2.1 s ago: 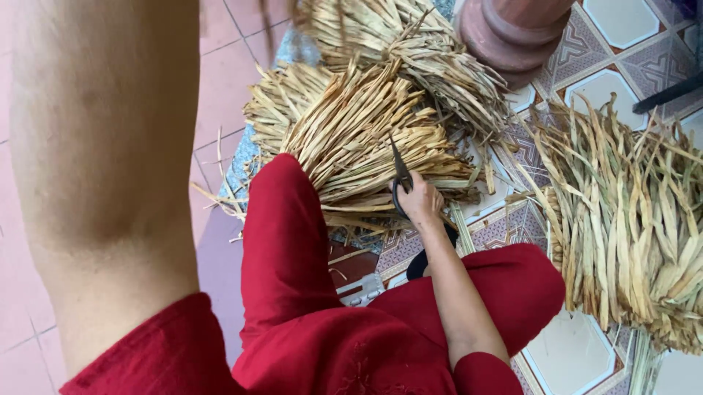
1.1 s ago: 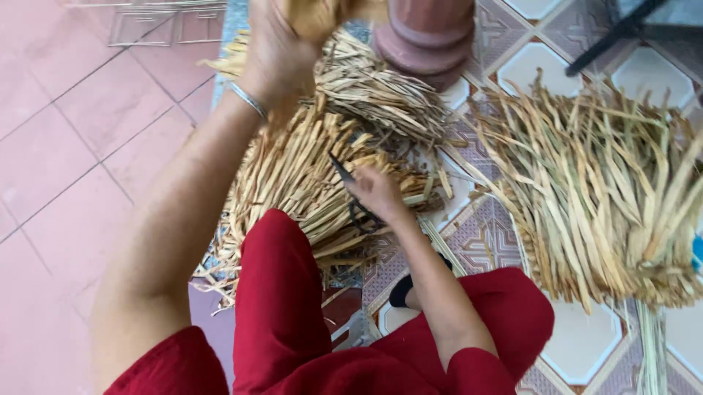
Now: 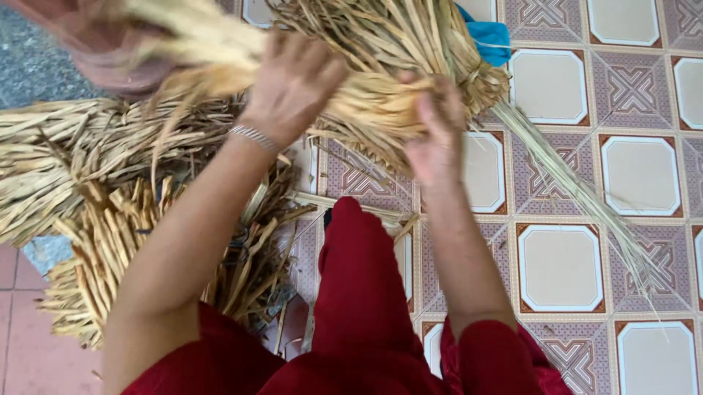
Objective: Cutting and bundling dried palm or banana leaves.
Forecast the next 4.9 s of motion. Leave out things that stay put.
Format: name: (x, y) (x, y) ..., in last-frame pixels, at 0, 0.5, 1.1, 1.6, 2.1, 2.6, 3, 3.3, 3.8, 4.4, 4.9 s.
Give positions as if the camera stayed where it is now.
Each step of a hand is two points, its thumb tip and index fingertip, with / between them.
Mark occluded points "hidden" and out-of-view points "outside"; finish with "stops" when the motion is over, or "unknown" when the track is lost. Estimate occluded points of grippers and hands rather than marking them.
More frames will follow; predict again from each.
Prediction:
bundle of golden dried leaves: (286, 71) (356, 92) (345, 93) (342, 96) (333, 101) (337, 104) (326, 109) (329, 113) (329, 106) (225, 112) (170, 238)
left hand: (324, 81)/(339, 65) (385, 143)/(391, 106) (372, 174)/(367, 160) (393, 142)/(380, 147) (374, 143)/(368, 147) (374, 139)/(375, 149) (357, 155)/(362, 162) (359, 161)/(360, 167) (363, 152)/(370, 155) (275, 164)/(293, 153) (235, 264)/(248, 248)
right hand: (425, 96)/(430, 78) (441, 122)/(451, 99) (392, 150)/(414, 92) (388, 153)/(410, 99) (380, 127)/(394, 122) (380, 118)/(398, 122) (363, 131)/(381, 133) (362, 128)/(386, 141) (362, 135)/(381, 120) (263, 151)/(269, 129) (204, 301)/(209, 248)

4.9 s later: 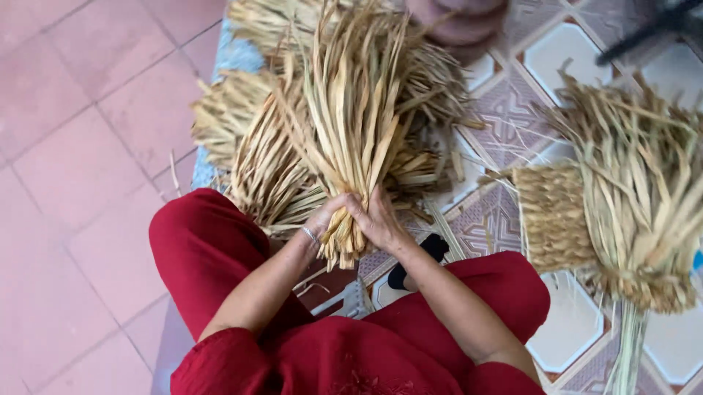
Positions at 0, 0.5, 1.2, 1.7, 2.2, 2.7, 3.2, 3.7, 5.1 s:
bundle of golden dried leaves: (351, 137) (328, 138) (323, 136) (322, 131) (323, 129) (325, 130) (326, 131) (325, 122) (407, 127)
single dried leaf strip: hidden hidden hidden (344, 152) (416, 138) (375, 170) (377, 172) (338, 185) (335, 186)
left hand: (351, 194)/(361, 193) (336, 194)/(347, 191) (323, 194)/(336, 179) (322, 190)/(336, 183) (321, 191)/(338, 178) (319, 189)/(337, 177) (321, 187)/(337, 181) (333, 188)/(333, 181) (345, 174)/(342, 138)
right hand: (351, 200)/(366, 170) (355, 170)/(354, 164) (335, 170)/(347, 166) (343, 157)/(344, 156) (404, 141)/(411, 137) (359, 175)/(359, 170) (360, 177)/(357, 174) (343, 191)/(339, 181) (341, 161)/(339, 157)

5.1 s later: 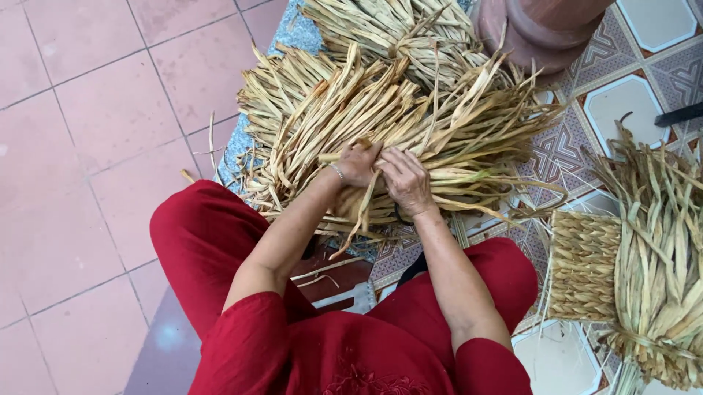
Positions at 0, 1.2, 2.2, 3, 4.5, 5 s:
bundle of golden dried leaves: (450, 148) (451, 149) (453, 156) (454, 157) (460, 166) (458, 166)
single dried leaf strip: (368, 192) (390, 187) (379, 168) (384, 174) (391, 180) (392, 182)
left hand: (378, 182)/(381, 147) (387, 174)/(384, 173) (380, 163)/(377, 165) (390, 175)/(389, 170) (390, 190)/(396, 189) (393, 182)/(391, 176)
right hand: (381, 168)/(381, 164) (383, 164)/(382, 155) (386, 177)/(387, 183) (380, 189)/(377, 190) (399, 189)/(400, 163) (393, 199)/(393, 199)

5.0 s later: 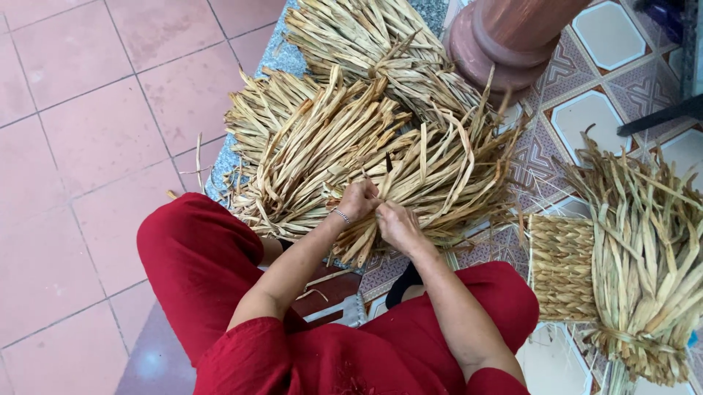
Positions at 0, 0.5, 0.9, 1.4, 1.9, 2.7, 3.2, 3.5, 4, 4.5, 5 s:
bundle of golden dried leaves: (439, 181) (439, 181) (432, 168) (433, 161) (427, 159) stops
single dried leaf strip: (379, 200) (384, 202) (377, 187) (392, 194) (405, 206) (406, 197) (403, 200) (398, 200) (404, 204) stops
left hand: (379, 200)/(377, 194) (385, 208)/(384, 211) (378, 179)/(381, 182) (386, 184)/(391, 188) (392, 207)/(391, 203) (387, 192)/(390, 190) (390, 188)/(379, 189) (386, 189)/(382, 179) (398, 201)/(401, 192) (397, 198)/(401, 191) (404, 188)/(401, 188)
right hand: (381, 215)/(380, 216) (392, 191)/(397, 188) (412, 210)/(407, 234) (401, 214)/(401, 200) (409, 217)/(407, 203) (419, 212)/(415, 198) (409, 213)/(409, 199) (402, 212)/(405, 198) (403, 213)/(407, 200) stops

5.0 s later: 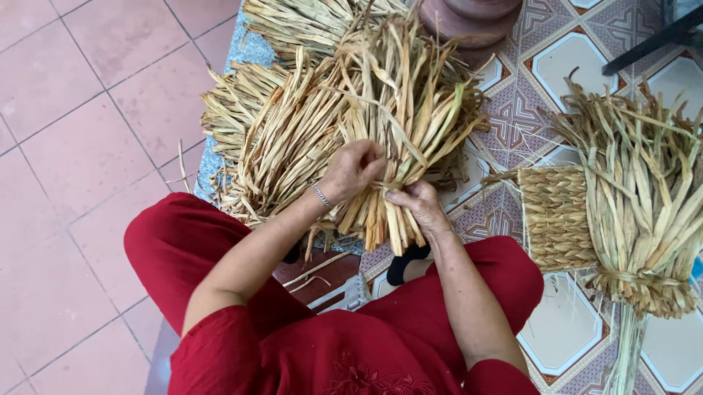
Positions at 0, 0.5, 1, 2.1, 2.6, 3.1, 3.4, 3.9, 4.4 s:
bundle of golden dried leaves: (404, 129) (401, 129) (400, 129) (400, 126) (378, 45) (387, 46) (411, 106) (432, 122) (397, 105)
single dried leaf strip: (384, 185) (382, 186) (379, 186) (386, 161) (405, 118) (437, 46) outside (501, 26) outside
left hand: (382, 167)/(379, 167) (384, 161)/(380, 161) (364, 138)/(361, 140) (305, 168)/(300, 105) (341, 61)/(352, 33) outside outside (412, 182)/(394, 61) (390, 133)/(369, 78)
right hand: (390, 195)/(391, 178) (388, 198)/(391, 178) (388, 199)/(388, 180) (410, 176)/(401, 164) (481, 133)/(450, 116) (473, 140)/(657, 24) (406, 154)/(439, 66) (434, 144)/(462, 109) (379, 167)/(412, 114)

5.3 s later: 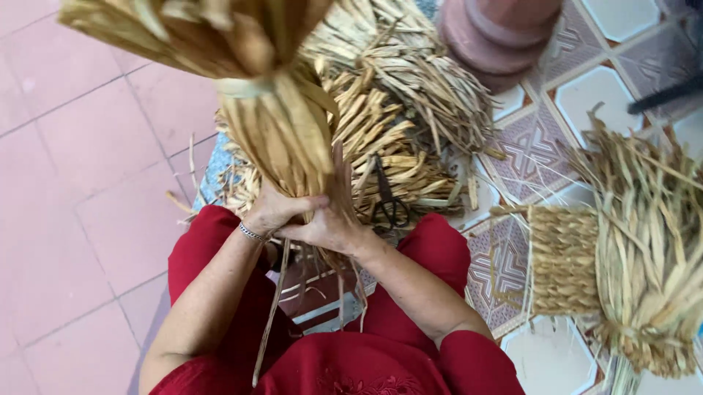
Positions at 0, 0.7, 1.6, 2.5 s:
bundle of golden dried leaves: (280, 126) (162, 128) (34, 154) (79, 131)
left hand: (323, 203)/(313, 157) (231, 159)/(212, 130) (97, 144)/(19, 144) (132, 125)/(94, 124)
right hand: (273, 233)/(305, 154) (262, 231)/(269, 145) (336, 170)/(325, 170) (404, 98)/(408, 96)

